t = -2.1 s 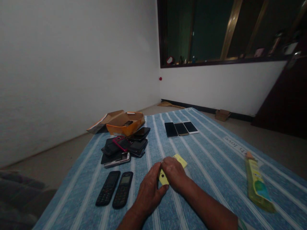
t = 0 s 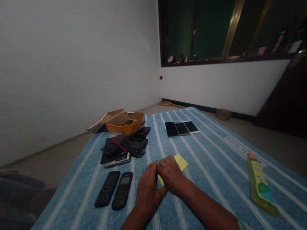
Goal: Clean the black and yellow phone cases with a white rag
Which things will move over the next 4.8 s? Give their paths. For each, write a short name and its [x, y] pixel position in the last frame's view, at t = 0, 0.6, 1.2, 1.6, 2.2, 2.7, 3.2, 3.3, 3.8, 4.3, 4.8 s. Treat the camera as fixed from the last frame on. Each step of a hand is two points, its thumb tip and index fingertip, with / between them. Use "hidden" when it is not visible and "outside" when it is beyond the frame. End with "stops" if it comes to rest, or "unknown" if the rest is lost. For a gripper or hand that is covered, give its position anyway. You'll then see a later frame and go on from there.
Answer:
white rag: hidden [160, 168] hidden hidden [161, 166] [161, 165] hidden hidden hidden [169, 159] [162, 164]
right hand: [159, 172]/[157, 171] [163, 168]/[162, 168] [158, 171]/[156, 170] [163, 167]/[162, 168] [163, 165]/[163, 167] [163, 165]/[163, 166] [159, 168]/[157, 170] [160, 170]/[157, 170] [160, 171]/[157, 170] [171, 158]/[170, 161] [165, 163]/[164, 166]

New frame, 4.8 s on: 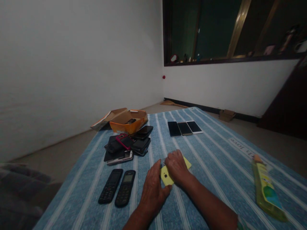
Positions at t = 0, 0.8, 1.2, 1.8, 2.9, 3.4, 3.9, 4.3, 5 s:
white rag: [164, 164] hidden hidden [162, 166] [183, 161] [180, 157] [185, 163] [183, 162] [177, 155]
left hand: [165, 184]/[160, 161] [165, 183]/[160, 161] [164, 183]/[158, 161] [165, 185]/[158, 161] [167, 185]/[165, 166] [166, 185]/[167, 169] [166, 186]/[168, 171] [168, 185]/[169, 175] [168, 180]/[167, 167]
right hand: [168, 163]/[167, 165] [162, 167]/[160, 169] [161, 170]/[158, 171] [165, 165]/[164, 168] [184, 166]/[181, 163] [182, 162]/[178, 161] [189, 171]/[182, 164] [186, 168]/[181, 164] [178, 159]/[175, 158]

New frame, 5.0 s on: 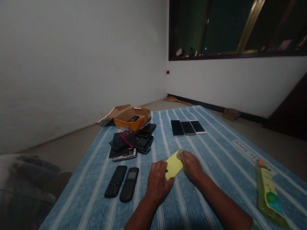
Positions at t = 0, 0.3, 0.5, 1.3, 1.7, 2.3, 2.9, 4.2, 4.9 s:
white rag: [179, 154] [176, 152] [181, 156] [177, 168] [176, 164] [175, 165] [172, 165] [172, 165] [178, 164]
right hand: [181, 158]/[177, 157] [179, 156]/[174, 155] [184, 160]/[179, 159] [179, 179]/[172, 169] [178, 177]/[169, 168] [181, 180]/[170, 168] [176, 181]/[163, 169] [174, 182]/[162, 171] [183, 180]/[172, 167]

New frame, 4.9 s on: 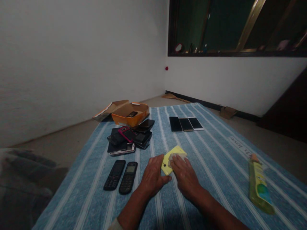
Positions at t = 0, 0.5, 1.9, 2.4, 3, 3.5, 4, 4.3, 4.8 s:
white rag: [176, 158] [176, 155] [170, 163] [177, 160] [168, 167] [169, 165] [170, 166] [172, 165] [173, 164]
left hand: [167, 176]/[166, 157] [167, 175]/[166, 157] [168, 173]/[168, 161] [168, 176]/[167, 162] [168, 175]/[168, 165] stops
right hand: [180, 173]/[169, 162] [181, 168]/[171, 157] [177, 175]/[165, 166] [180, 171]/[172, 161] [174, 176]/[165, 168] [175, 174]/[166, 168] [175, 174]/[167, 170] [176, 171]/[170, 169] [177, 170]/[171, 168]

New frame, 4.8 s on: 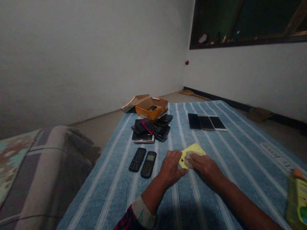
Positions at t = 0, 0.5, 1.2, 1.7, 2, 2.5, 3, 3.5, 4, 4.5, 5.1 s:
white rag: [189, 158] [187, 160] [193, 154] [188, 155] [194, 151] [186, 158] [192, 156] [191, 159] [184, 160] [190, 156] [191, 154]
right hand: [193, 165]/[188, 162] [191, 167]/[184, 163] [199, 162]/[190, 157] [193, 162]/[185, 157] [201, 159]/[193, 152] [192, 167]/[183, 160] [199, 166]/[189, 158] [198, 169]/[189, 161] [191, 170]/[183, 164] [195, 166]/[187, 159] [196, 162]/[188, 156]

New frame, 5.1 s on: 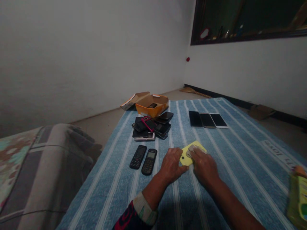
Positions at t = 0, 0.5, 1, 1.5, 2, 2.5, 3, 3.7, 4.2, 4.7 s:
white rag: [192, 151] [193, 148] [188, 148] [187, 147] [193, 147] [185, 149] [188, 147] [186, 151] [190, 154] [194, 151]
right hand: [197, 159]/[189, 153] [198, 154]/[191, 149] [190, 155]/[186, 150] [188, 154]/[184, 149] [195, 153]/[190, 149] [189, 156]/[184, 151] [190, 154]/[186, 149] [190, 161]/[183, 154] [196, 162]/[187, 155] [199, 159]/[190, 152]

